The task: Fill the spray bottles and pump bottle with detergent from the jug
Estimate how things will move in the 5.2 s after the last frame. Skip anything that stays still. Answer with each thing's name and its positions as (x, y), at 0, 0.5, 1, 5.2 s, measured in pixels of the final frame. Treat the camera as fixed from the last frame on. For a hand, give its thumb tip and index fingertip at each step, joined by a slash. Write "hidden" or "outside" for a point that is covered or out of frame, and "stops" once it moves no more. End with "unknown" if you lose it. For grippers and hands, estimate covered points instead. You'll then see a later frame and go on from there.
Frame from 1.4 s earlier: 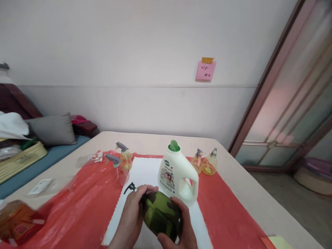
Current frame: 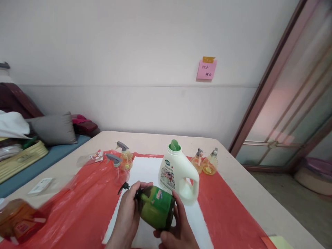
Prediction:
dark green pump bottle: (156, 207) (156, 209) (156, 217) (203, 177)
black pump head with tube: (128, 188) (127, 187) (129, 187) (203, 165)
right hand: (166, 219)/(174, 194) (163, 225)/(171, 196) (168, 212)/(161, 204) (204, 185)/(213, 174)

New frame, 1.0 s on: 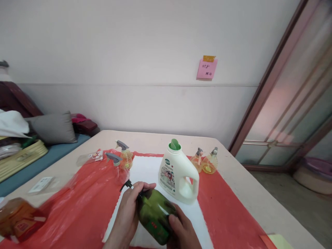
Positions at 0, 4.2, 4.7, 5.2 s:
dark green pump bottle: (156, 216) (202, 177) stops
black pump head with tube: (130, 186) (204, 164) stops
right hand: (168, 211)/(161, 203) (204, 184)/(213, 174) (205, 179)/(212, 172) (204, 178)/(208, 173)

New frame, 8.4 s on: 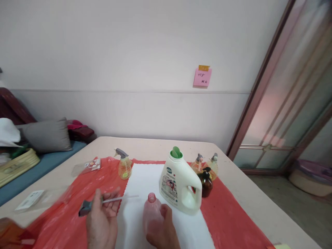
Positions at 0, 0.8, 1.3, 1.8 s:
pale green detergent jug: (179, 182) (178, 181) (198, 196) (202, 212)
grey spray head with tube: (87, 207) (115, 196) (110, 196) (112, 195)
left hand: (102, 189)/(106, 195) (131, 190)/(130, 198) (126, 189)/(125, 197) (126, 187)/(126, 196)

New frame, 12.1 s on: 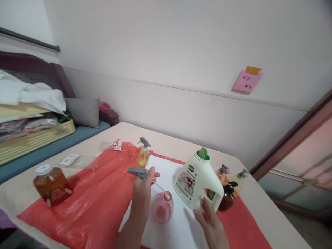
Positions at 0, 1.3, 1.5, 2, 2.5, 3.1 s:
pale green detergent jug: (197, 182) (205, 183) stops
clear pink spray bottle: (163, 207) (168, 208) (168, 208) (185, 225) (177, 209) (178, 207)
grey spray head with tube: (139, 173) (162, 187) (155, 180) (161, 182) (149, 178) (150, 178)
left hand: (154, 166)/(155, 173) (174, 197)/(172, 192) (171, 188)/(169, 188) (174, 192)/(179, 191) (165, 179)/(164, 180) (165, 178)/(165, 180)

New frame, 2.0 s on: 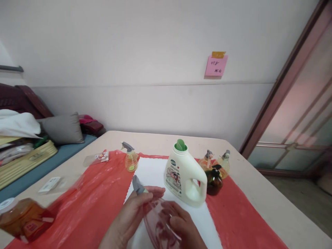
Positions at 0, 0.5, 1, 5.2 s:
clear pink spray bottle: (161, 224) (154, 209) (155, 208) (253, 192)
grey spray head with tube: (138, 186) (125, 185) (125, 185) (260, 171)
yellow spray bottle with grey trigger: (131, 160) (131, 160) (131, 160) (159, 194)
left hand: (152, 192)/(159, 190) (143, 182)/(143, 182) (141, 181)/(143, 182) (155, 172)/(155, 171)
right hand: (167, 221)/(161, 206) (163, 215)/(166, 195) (162, 217)/(164, 194) (199, 199)/(175, 195)

